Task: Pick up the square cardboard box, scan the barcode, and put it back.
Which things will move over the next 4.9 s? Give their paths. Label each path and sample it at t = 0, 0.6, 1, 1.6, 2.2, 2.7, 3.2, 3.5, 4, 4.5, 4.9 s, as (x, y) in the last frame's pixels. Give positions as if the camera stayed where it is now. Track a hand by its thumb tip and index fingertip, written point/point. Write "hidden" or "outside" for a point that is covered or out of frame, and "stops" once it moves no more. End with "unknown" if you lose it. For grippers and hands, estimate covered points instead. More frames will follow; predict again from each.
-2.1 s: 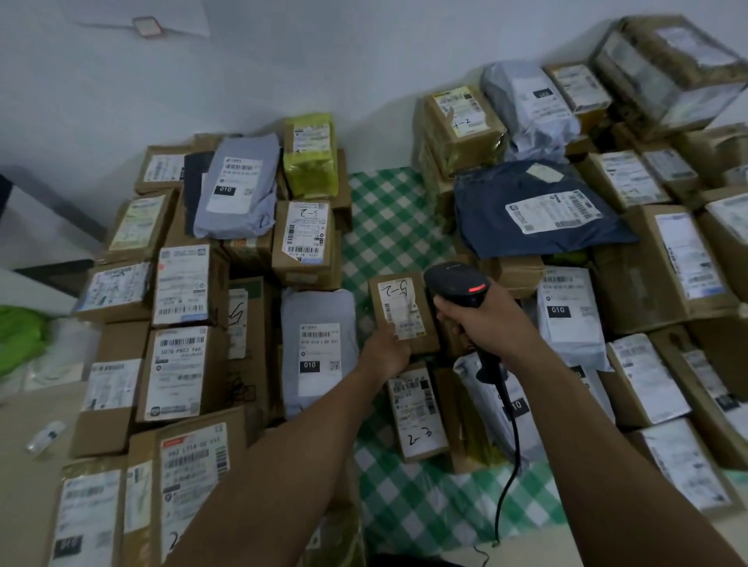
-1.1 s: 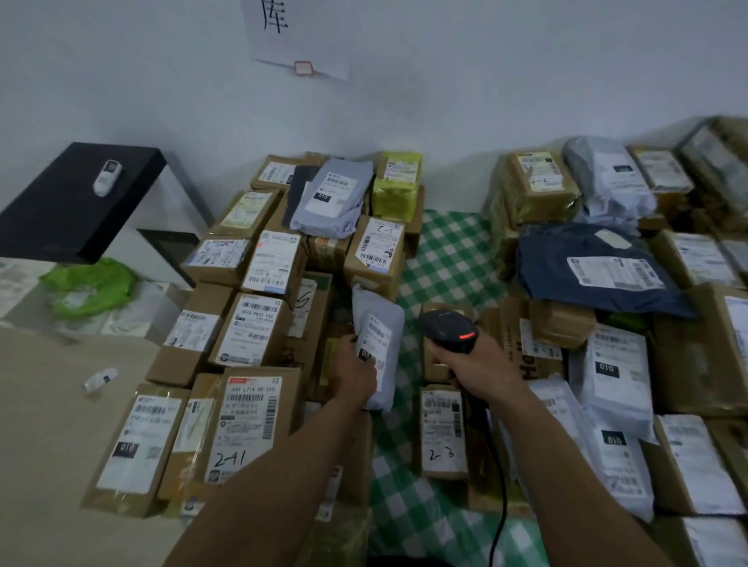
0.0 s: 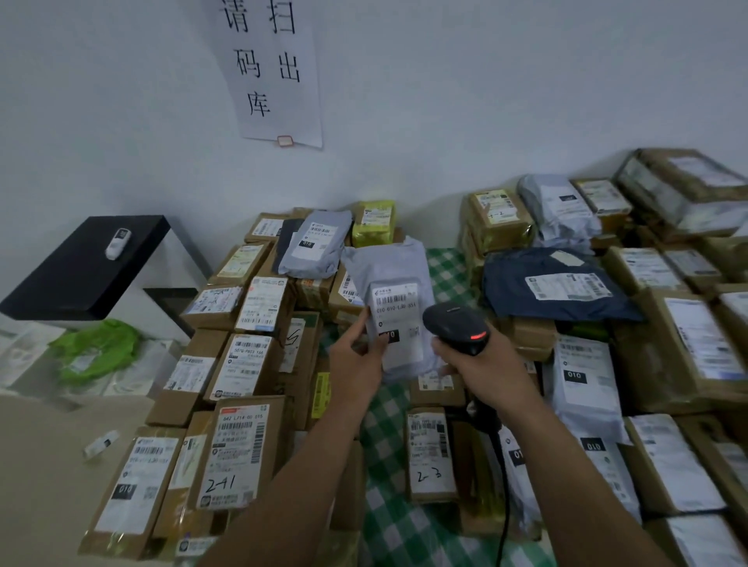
black barcode scanner: (456, 327) (443, 333) (439, 330) (488, 355) (435, 359) (416, 368) (417, 366) (419, 367) (418, 365) (440, 326) (445, 320)
pale grey mailer bag: (394, 309) (393, 310) (391, 313) (431, 351) (435, 377) stops
cardboard box with yellow label: (324, 392) (324, 392) (324, 392) (324, 392) (324, 392) (337, 383) (362, 380) (367, 387) (362, 382) (385, 325) (399, 306)
left hand: (387, 336)/(370, 306) (390, 332)/(371, 307) (387, 335)/(368, 310) (422, 362)/(420, 345) (369, 398)/(356, 381) (367, 399)/(328, 364) (381, 392)/(361, 372) (389, 411)/(334, 376) (366, 401)/(334, 377) (365, 343)/(349, 317) (368, 287)/(364, 269)
right hand: (436, 344)/(444, 329) (420, 342)/(427, 330) (416, 340)/(422, 331) (465, 362)/(472, 350) (413, 367)/(419, 352) (398, 380)/(405, 371) (398, 375)/(405, 362) (400, 378)/(407, 365) (399, 377)/(406, 365) (419, 338)/(426, 317) (420, 338)/(432, 305)

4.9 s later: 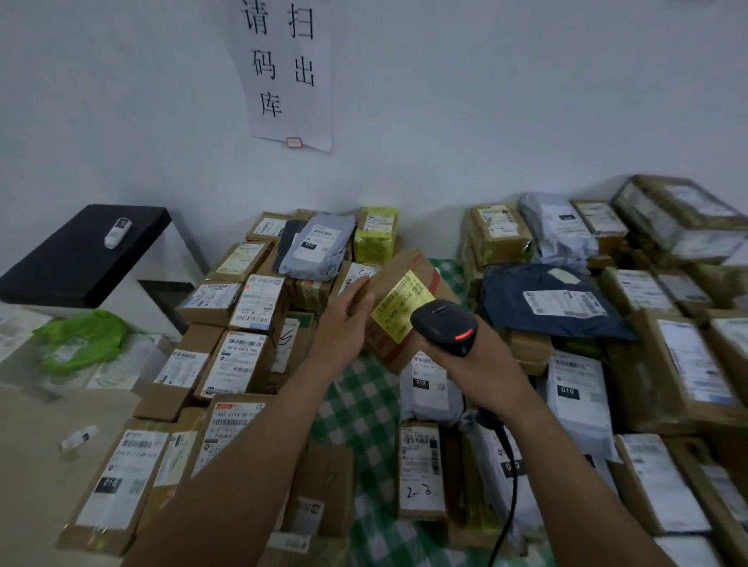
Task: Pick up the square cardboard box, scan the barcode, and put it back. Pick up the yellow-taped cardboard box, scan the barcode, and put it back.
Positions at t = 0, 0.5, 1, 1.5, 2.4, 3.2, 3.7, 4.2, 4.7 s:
black barcode scanner: (445, 326) (440, 320) (438, 313) (475, 300) (488, 305) (450, 298) (448, 302) (451, 293) (489, 287)
cardboard box with yellow label: (403, 309) (408, 296) (407, 292) (425, 275) (450, 306) (446, 299) stops
cardboard box marked 2-5: (354, 281) (354, 281) (354, 281) (354, 281) (354, 281) (371, 278) (356, 291) (385, 277) (414, 274)
left hand: (370, 289)/(367, 271) (382, 273)/(379, 256) (385, 272)/(380, 255) (408, 274)/(394, 264) (439, 319)/(439, 320) (384, 308)/(339, 278) (362, 320)/(333, 304) (384, 311)/(362, 297) (411, 317)/(389, 294)
right hand: (420, 342)/(434, 311) (420, 338)/(437, 311) (419, 333)/(438, 308) (452, 308)/(459, 304) (467, 306)/(479, 310) (430, 307)/(434, 300) (428, 311)/(435, 303) (431, 301)/(443, 289) (454, 295)/(468, 274)

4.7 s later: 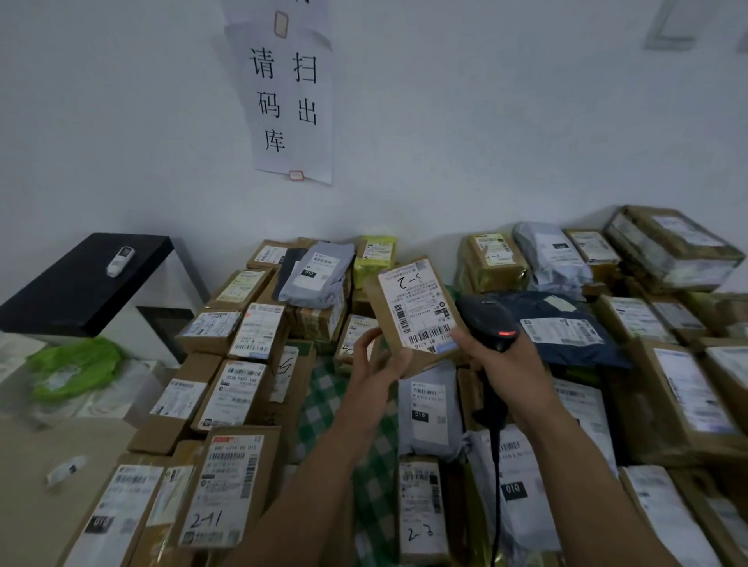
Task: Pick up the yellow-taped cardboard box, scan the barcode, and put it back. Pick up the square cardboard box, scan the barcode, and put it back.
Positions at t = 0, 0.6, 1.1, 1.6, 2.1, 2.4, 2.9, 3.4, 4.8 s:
black barcode scanner: (489, 321) (462, 339) (433, 352) (418, 349) (451, 329) (472, 275) (476, 280) (476, 279) (470, 273)
cardboard box marked 2-5: (415, 311) (381, 306) (367, 304) (354, 305) (375, 297) (419, 279) (438, 274) (446, 284) hidden
yellow-taped box: (375, 257) (375, 257) (375, 257) (375, 257) (375, 257) (375, 257) (375, 257) (375, 257) (413, 281)
left hand: (412, 351)/(390, 327) (388, 333)/(346, 307) (362, 327)/(334, 309) (353, 326)/(322, 306) (367, 317)/(343, 301) (408, 287)/(389, 279) (432, 276)/(415, 276) (438, 283)/(438, 276) (421, 310)/(405, 289)
right hand: (454, 330)/(467, 308) (440, 353)/(449, 333) (413, 366)/(416, 347) (397, 361)/(399, 343) (431, 336)/(435, 327) (450, 278)/(452, 273) (460, 281)/(461, 278) (461, 279)/(462, 275) (442, 278)/(457, 260)

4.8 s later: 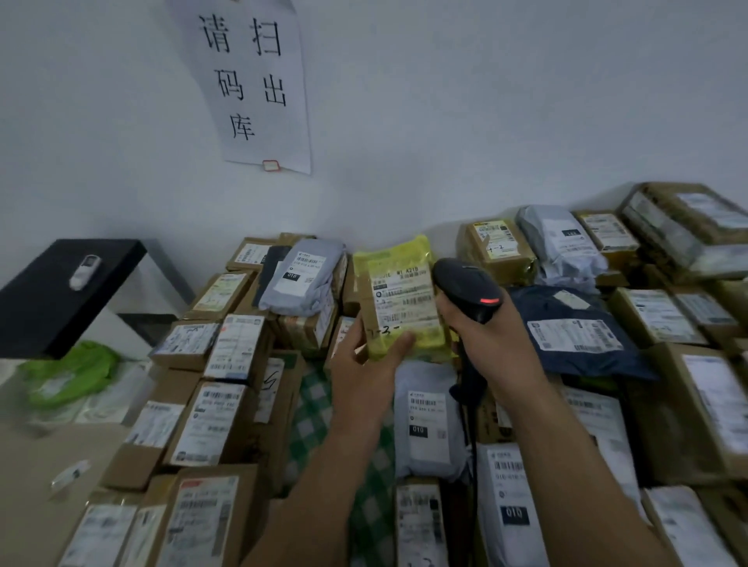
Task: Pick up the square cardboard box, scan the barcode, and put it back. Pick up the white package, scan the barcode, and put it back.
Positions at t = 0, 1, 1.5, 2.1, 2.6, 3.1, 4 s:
black barcode scanner: (467, 289) (486, 407) (453, 422) (451, 422) (476, 379) (493, 344) (392, 420)
yellow-taped box: (400, 297) (369, 364) (342, 342) (350, 340) (388, 327) (445, 301) (451, 319)
left hand: (410, 335)/(390, 308) (404, 428)/(321, 353) (377, 397)/(289, 329) (379, 390)/(299, 325) (397, 361)/(349, 333) (446, 314)/(430, 306) (338, 460)/(319, 433)
right hand: (433, 298)/(451, 272) (454, 434)/(475, 388) (423, 449)/(434, 407) (422, 444)/(430, 404) (450, 393)/(457, 375) (468, 351)/(482, 339) (364, 436)/(377, 399)

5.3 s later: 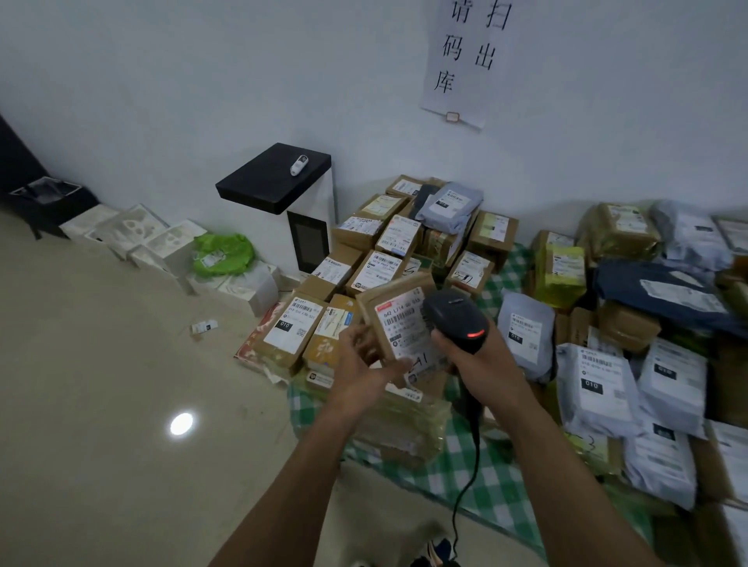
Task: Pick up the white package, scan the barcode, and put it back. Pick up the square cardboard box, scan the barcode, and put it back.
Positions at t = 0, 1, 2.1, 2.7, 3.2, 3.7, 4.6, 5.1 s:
black barcode scanner: (456, 319) (456, 338) (599, 322) (601, 320) (505, 323) (475, 326) (518, 279) (512, 282)
cardboard box marked 2-11: (404, 330) (398, 309) (530, 299) (554, 292) (548, 290) stops
long cardboard box with white label: hidden (390, 348) (390, 348) (390, 348) (400, 352) (415, 364) (464, 287) (458, 285)
left hand: (408, 367)/(375, 333) (407, 345)/(359, 292) (526, 301)/(522, 296) (550, 290)/(536, 282) (425, 335)/(414, 313) (436, 375)/(397, 328) (473, 290)/(436, 250) (464, 292)/(428, 252)
right hand: (434, 331)/(452, 302) (428, 352)/(440, 326) (574, 320)/(578, 314) (579, 318)/(582, 316) (487, 328)/(493, 317) (457, 333)/(463, 324) (497, 285)/(506, 267) (493, 289)/(497, 273)

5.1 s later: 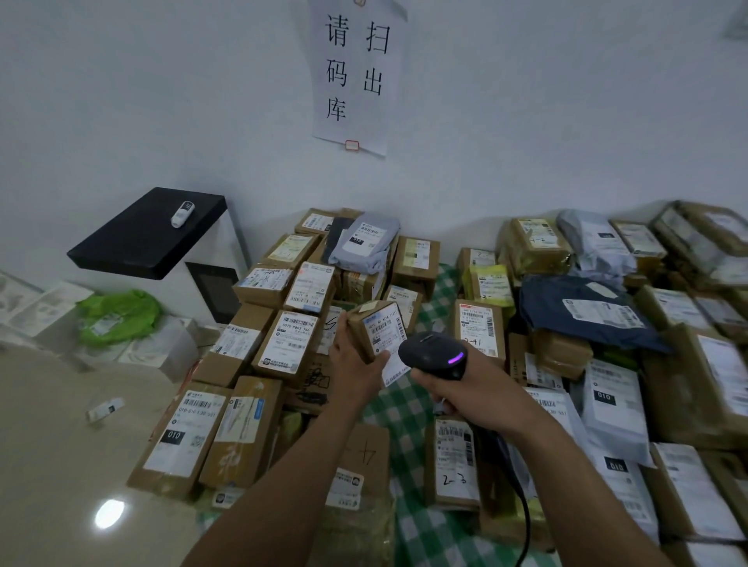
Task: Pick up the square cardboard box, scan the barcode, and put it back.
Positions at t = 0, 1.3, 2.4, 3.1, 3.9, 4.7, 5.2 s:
black barcode scanner: (434, 355) (514, 278) (479, 290) (471, 298) (463, 306) (456, 338) (473, 341)
long cardboard box with white label: (382, 340) (480, 232) (487, 245) stops
small taped cardboard box with scribbled label: (402, 303) hidden (408, 296) (423, 305) (416, 316) (406, 329) (425, 351)
left hand: (388, 354)/(341, 311) (474, 229)/(464, 229) (413, 322)/(396, 290) (429, 329)/(403, 308) (427, 344)/(374, 309) (417, 350)/(368, 309) (425, 373)/(392, 324)
right hand: (413, 370)/(416, 343) (498, 279)/(499, 276) (463, 289)/(466, 287) (455, 299)/(456, 296) (442, 316)/(447, 299) (435, 349)/(439, 337) (449, 350)/(453, 335)

